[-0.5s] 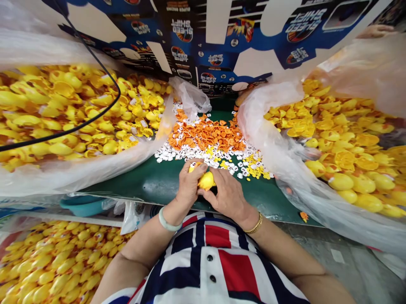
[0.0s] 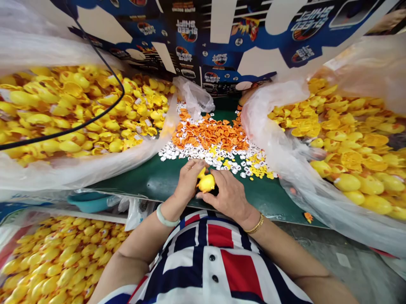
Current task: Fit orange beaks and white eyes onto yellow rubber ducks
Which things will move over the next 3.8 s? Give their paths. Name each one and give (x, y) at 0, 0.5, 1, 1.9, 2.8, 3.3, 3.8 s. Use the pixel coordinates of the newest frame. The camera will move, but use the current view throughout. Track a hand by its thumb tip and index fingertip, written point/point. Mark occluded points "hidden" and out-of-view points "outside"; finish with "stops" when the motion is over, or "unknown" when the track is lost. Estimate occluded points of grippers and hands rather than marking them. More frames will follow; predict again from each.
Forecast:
yellow toy duck: (206, 182) (180, 197) hidden hidden hidden hidden hidden
orange duck beak: hidden hidden hidden (178, 178) (196, 171) (195, 170) (193, 169)
left hand: (203, 161)/(205, 165) (175, 175)/(178, 180) unknown
right hand: (199, 193)/(208, 174) (195, 199)/(194, 182) (204, 147)/(206, 146) (188, 162)/(190, 161) (198, 164)/(197, 168) (197, 168)/(192, 167) (199, 163)/(198, 163)

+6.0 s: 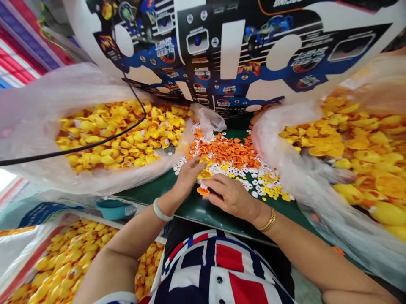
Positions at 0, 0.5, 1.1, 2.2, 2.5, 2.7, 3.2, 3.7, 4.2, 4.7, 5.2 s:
orange duck beak: (203, 192) (232, 188) (230, 187) hidden hidden hidden hidden hidden hidden hidden hidden
white eye piece: (204, 187) (232, 183) (231, 184) hidden hidden hidden hidden hidden hidden hidden hidden
yellow duck body with white insert: (203, 171) (216, 189) (221, 196) (204, 189) (212, 181) (213, 178) (218, 181) (219, 185) (217, 181) (219, 180) (215, 180)
yellow duck shell half: hidden hidden hidden hidden hidden hidden hidden hidden hidden (283, 177) (259, 189)
left hand: (205, 161)/(203, 159) (217, 172)/(222, 178) (224, 181)/(230, 184) (207, 176)/(213, 169) (214, 166)/(219, 163) (213, 163)/(217, 161) (217, 166)/(218, 164) (221, 170)/(221, 170) stops
right hand: (207, 195)/(202, 184) (231, 193)/(228, 184) (231, 192)/(228, 184) (239, 176)/(236, 177) (234, 175)/(235, 179) (235, 173)/(236, 178) (225, 192)/(223, 192) (224, 195)/(227, 194) (294, 149)/(293, 146) (304, 178)/(290, 170) (272, 186)/(257, 181)

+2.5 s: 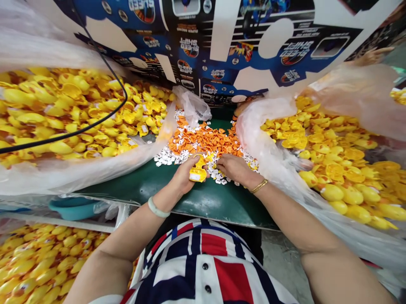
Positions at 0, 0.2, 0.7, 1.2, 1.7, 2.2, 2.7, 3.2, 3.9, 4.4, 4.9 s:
yellow duck body with white insert: (198, 171) (199, 169) (203, 172) (205, 175) (202, 171) (204, 171) (201, 171) (203, 169) (206, 176) (208, 177) (215, 171)
yellow duck shell half: hidden hidden hidden hidden hidden (263, 166) (242, 178) (238, 177) (216, 169) (215, 173) hidden
left hand: (200, 157)/(205, 153) (200, 154)/(202, 152) (204, 156)/(204, 155) (207, 161)/(207, 160) (206, 157)/(207, 158) (207, 158)/(208, 158) (205, 158)/(209, 159) (206, 156)/(213, 159) (201, 151)/(219, 159) (202, 153)/(219, 161) (222, 169)/(220, 155)
right hand: (218, 166)/(219, 169) (220, 164)/(220, 168) (211, 182)/(208, 182) (210, 185)/(212, 184) (271, 141)/(270, 138) (280, 167)/(270, 159) (253, 175)/(240, 170) (242, 189)/(235, 176) (219, 179)/(210, 164) (218, 179)/(208, 172) (222, 174)/(220, 153)

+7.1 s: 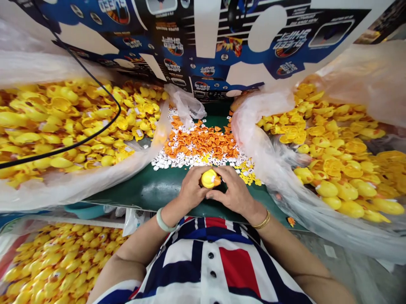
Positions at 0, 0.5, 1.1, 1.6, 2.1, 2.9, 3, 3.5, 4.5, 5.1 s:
orange duck beak: (218, 180) (164, 186) hidden hidden hidden hidden hidden hidden hidden hidden
yellow duck body with white insert: (209, 179) (153, 188) hidden hidden hidden hidden hidden hidden hidden hidden
orange duck beak: hidden hidden hidden (217, 175) (198, 192) (197, 177) (197, 176) (199, 179) (198, 180) (208, 167)
white eye piece: hidden hidden hidden hidden hidden (202, 172) (201, 172) (202, 174) (200, 176) (209, 162)
left hand: (216, 185)/(211, 168) (160, 192)/(151, 179) (147, 190)/(145, 184) (213, 179)/(214, 177) (200, 195)/(201, 188) (198, 178)/(197, 173) (200, 178)/(198, 173) (201, 180)/(199, 175) (149, 129)/(145, 123) (191, 166)/(194, 157)
right hand: (208, 192)/(212, 167) (223, 166)/(219, 167) (217, 154)/(216, 155) (218, 176)/(217, 175) (205, 187)/(201, 189) (202, 172)/(200, 171) (201, 173)/(200, 173) (204, 175)/(201, 175) (200, 182)/(198, 175) (209, 170)/(208, 164)

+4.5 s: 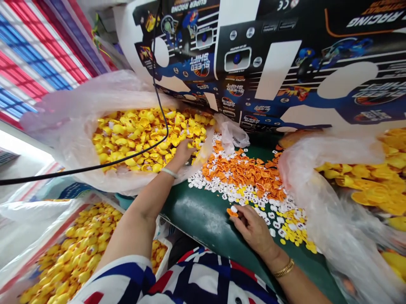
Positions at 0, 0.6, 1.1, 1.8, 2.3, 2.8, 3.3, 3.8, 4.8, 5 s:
orange duck beak: (232, 213) (248, 203) (246, 211) hidden hidden hidden hidden hidden hidden hidden
white eye piece: (234, 209) (250, 198) hidden hidden hidden hidden hidden hidden hidden hidden
yellow duck body with white insert: hidden (224, 206) (237, 215) (238, 225) (248, 214) (249, 208) (250, 211) (248, 209) (241, 205) (231, 207)
yellow duck shell half: hidden hidden hidden hidden hidden hidden hidden hidden (280, 251) (257, 247)
left hand: (195, 149)/(192, 143) (229, 197)/(233, 187) (245, 208)/(246, 202) (248, 213)/(253, 210) (255, 206)/(263, 198) (253, 194)/(255, 192) (253, 196)/(253, 196) (254, 195)/(253, 194) (243, 190)/(246, 189) (234, 192)/(238, 193)
right hand: (233, 216)/(232, 207) (249, 208)/(248, 200) (246, 215)/(247, 208) (249, 226)/(244, 207) (286, 242)/(280, 237) (281, 237)/(277, 237) (256, 232)/(250, 227) (305, 211)/(300, 211) (288, 248)/(282, 231) (271, 247)/(268, 232)

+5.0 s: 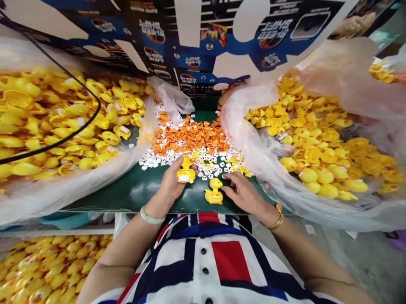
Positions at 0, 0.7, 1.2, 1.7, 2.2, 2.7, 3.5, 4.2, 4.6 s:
yellow duck body with white insert: (186, 171) (190, 177) (193, 180) (198, 175) (192, 174) (190, 180) (184, 188) (137, 211) hidden
yellow duck shell half: (214, 193) (198, 175) (197, 177) hidden hidden hidden hidden hidden hidden
left hand: (185, 157)/(190, 157) (184, 155)/(203, 161) (185, 156)/(205, 162) (203, 185)/(201, 163) (192, 176)/(188, 159) (187, 163)/(187, 166) (184, 166)/(188, 168) (145, 196)/(145, 191) (123, 205)/(122, 198)
right hand: (223, 188)/(220, 178) (195, 189)/(191, 171) (194, 193)/(187, 170) (199, 184)/(197, 168) (191, 188)/(196, 163) (185, 192)/(188, 170) (188, 196)/(187, 188) (209, 175)/(205, 172) (215, 152)/(211, 153)

